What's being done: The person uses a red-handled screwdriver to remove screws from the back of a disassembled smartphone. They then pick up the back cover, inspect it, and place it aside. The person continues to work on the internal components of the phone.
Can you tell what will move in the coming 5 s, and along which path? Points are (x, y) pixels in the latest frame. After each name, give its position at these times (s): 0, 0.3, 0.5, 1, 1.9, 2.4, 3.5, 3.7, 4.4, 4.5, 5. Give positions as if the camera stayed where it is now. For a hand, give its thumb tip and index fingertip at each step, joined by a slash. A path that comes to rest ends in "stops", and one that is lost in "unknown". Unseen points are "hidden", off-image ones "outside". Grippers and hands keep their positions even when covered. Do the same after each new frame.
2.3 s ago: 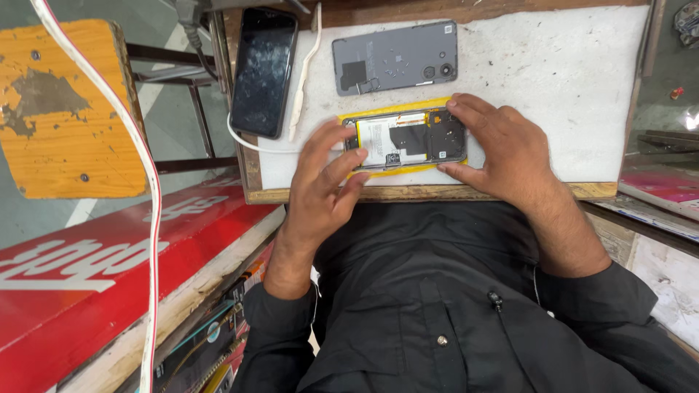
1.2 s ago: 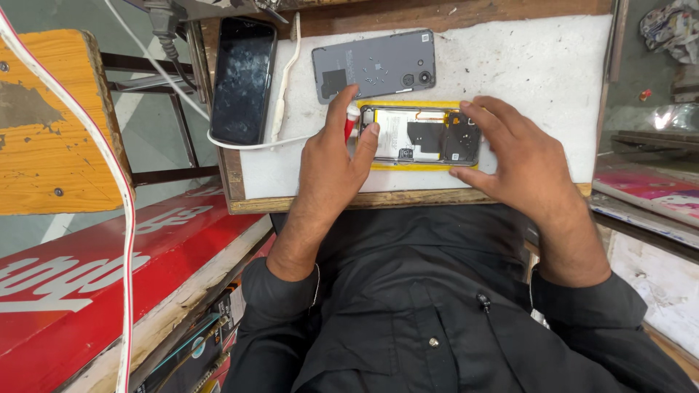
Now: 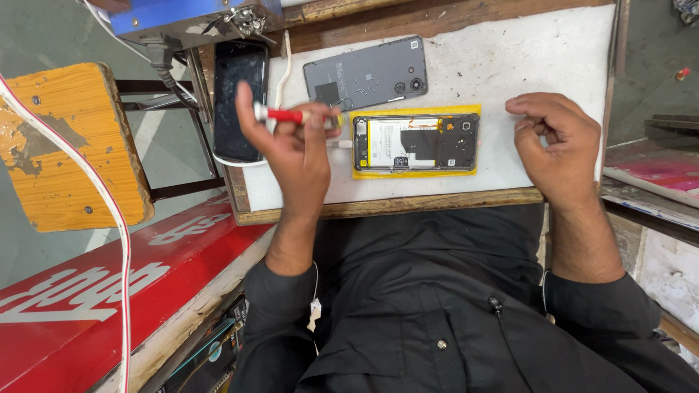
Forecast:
red-handled screwdriver: (299, 116) (322, 157) (343, 159) (355, 165) (329, 171) (323, 163) (331, 174) (335, 171) hidden hidden hidden
left hand: (313, 115)/(250, 87) (335, 154)/(280, 125) (359, 163)/(303, 128) (371, 170)/(318, 134) (351, 164)/(314, 152) (343, 156)/(300, 152) (347, 168)/(315, 168) (353, 167)/(327, 163) (350, 162)/(353, 152) (345, 170)/(352, 149) (351, 177)/(344, 156)
right hand: (525, 125)/(514, 111) (512, 134)/(499, 133) (419, 188)/(424, 159) (403, 176)/(407, 170) (395, 185)/(402, 149) (402, 175)/(396, 164) (402, 183)/(394, 174) (400, 184)/(394, 173) (534, 116)/(523, 108) (549, 102)/(539, 98) (509, 117)/(506, 106)

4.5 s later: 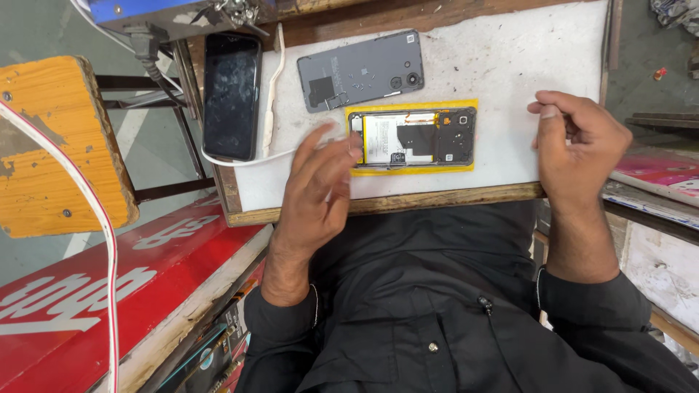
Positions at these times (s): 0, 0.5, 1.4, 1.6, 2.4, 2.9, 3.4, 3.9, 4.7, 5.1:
red-handled screwdriver: hidden hidden hidden hidden (317, 81) (295, 120) (358, 172) (365, 181) (390, 210) (314, 177)
left hand: (346, 172)/(355, 151) (352, 179)/(346, 158) (356, 171)/(366, 158) (356, 174)/(366, 162) (331, 82)/(290, 46) (312, 117)/(253, 92) (373, 178)/(325, 152) (379, 188)/(332, 161) (407, 205)/(400, 210) (331, 169)/(289, 172)
right hand: (549, 105)/(539, 100) (509, 119)/(506, 109) (511, 118)/(510, 108) (512, 118)/(511, 108) (515, 115)/(514, 110) (520, 114)/(519, 108) (436, 188)/(438, 164) (410, 188)/(413, 177) (411, 188)/(409, 182) (412, 189)/(412, 185)

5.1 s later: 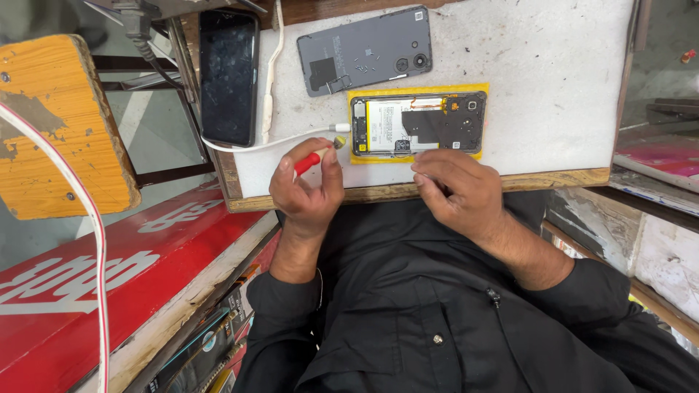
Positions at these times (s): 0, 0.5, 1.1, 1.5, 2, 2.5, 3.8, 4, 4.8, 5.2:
red-handled screwdriver: (315, 158) (334, 170) (340, 166) (362, 161) (360, 154) (358, 152) (316, 114) (331, 43) (303, 119) (306, 121)
left hand: (333, 149)/(288, 153) (351, 163)/(315, 167) (356, 159)/(326, 161) (364, 178)/(380, 168) (359, 176)/(363, 158) (367, 172)/(367, 159) (332, 112)/(294, 85) (343, 48)/outside (309, 115)/(260, 89) (312, 118)/(265, 91)
right hand: (418, 173)/(418, 167) (418, 183)/(425, 184) (414, 182)/(421, 184) (434, 182)/(436, 180) (465, 162)/(488, 92) (466, 158)/(489, 90) (466, 160)/(486, 102) (467, 162)/(489, 97) (473, 153)/(495, 96) (472, 153)/(497, 95)

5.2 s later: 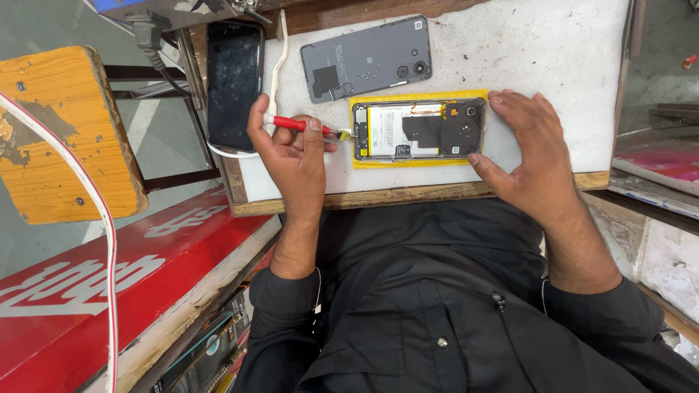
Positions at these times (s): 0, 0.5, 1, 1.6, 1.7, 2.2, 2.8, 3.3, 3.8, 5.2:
red-handled screwdriver: (308, 127) (307, 126) (306, 128) (355, 146) (354, 145) (351, 141) (347, 135) hidden hidden (284, 153)
left hand: (313, 123)/(268, 97) (315, 123)/(270, 97) (314, 125)/(265, 100) (359, 149)/(356, 144) (360, 152)/(366, 138) (347, 144)/(350, 123) (350, 149)/(348, 126) (357, 152)/(352, 129) (361, 150)/(356, 129) (302, 150)/(297, 130)
right hand: (471, 158)/(495, 101) (471, 157)/(495, 100) (464, 165)/(490, 104) (465, 163)/(489, 103) (464, 163)/(488, 103) (463, 163)/(484, 102) (467, 161)/(485, 104) (466, 163)/(480, 117) (467, 163)/(481, 121) (470, 163)/(491, 99)

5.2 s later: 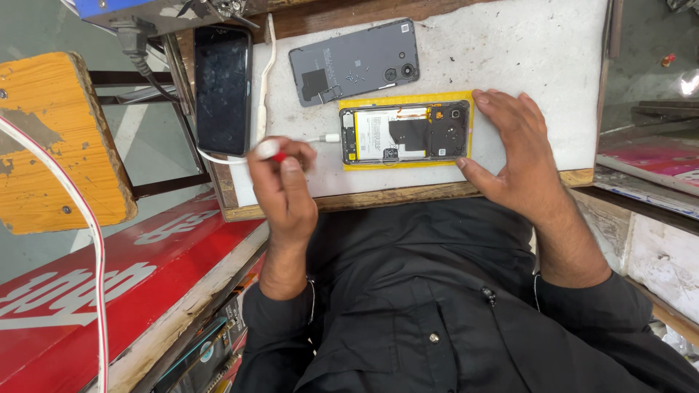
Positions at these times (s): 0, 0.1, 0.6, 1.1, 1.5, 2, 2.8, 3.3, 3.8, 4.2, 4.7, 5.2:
red-handled screwdriver: (277, 156) (279, 137) (339, 54) (357, 96) (434, 124) (444, 137) (463, 148) (408, 113) (410, 101) (412, 102) hidden hidden
left hand: (295, 152)/(290, 133) (292, 137)/(278, 129) (352, 54)/(308, 6) (372, 97)/(317, 49) (448, 134)/(411, 80) (455, 147)/(428, 103) (480, 154)/(463, 125) (430, 116)/(392, 90) (431, 105)/(402, 73) (434, 106)/(406, 74) (440, 113)/(458, 89) (444, 110)/(474, 71)
right hand: (462, 164)/(481, 101) (467, 156)/(487, 98) (480, 145)/(498, 99) (477, 147)/(482, 115) (469, 163)/(475, 139) (468, 158)/(476, 148) (469, 154)/(481, 147) (456, 168)/(487, 95) (449, 169)/(473, 99) stops

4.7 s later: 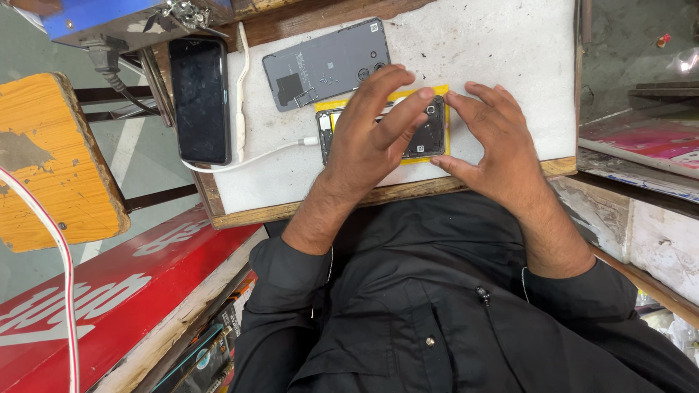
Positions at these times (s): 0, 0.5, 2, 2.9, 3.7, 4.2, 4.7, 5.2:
red-handled screwdriver: hidden hidden hidden (359, 91) (269, 81) (275, 77) (275, 84) (401, 119)
left hand: (413, 114)/(422, 90) (415, 111)/(435, 71) (417, 110)/(443, 71) (371, 88)/(350, 54) (282, 81)/(226, 53) (286, 77)/(233, 47) (286, 84)/(224, 53) (411, 128)/(374, 79)
right hand: (431, 167)/(447, 97) (432, 166)/(449, 99) (437, 166)/(454, 97) (438, 166)/(452, 97) (440, 166)/(454, 98) (439, 167)/(453, 100) (439, 165)/(454, 99) (444, 160)/(451, 133)

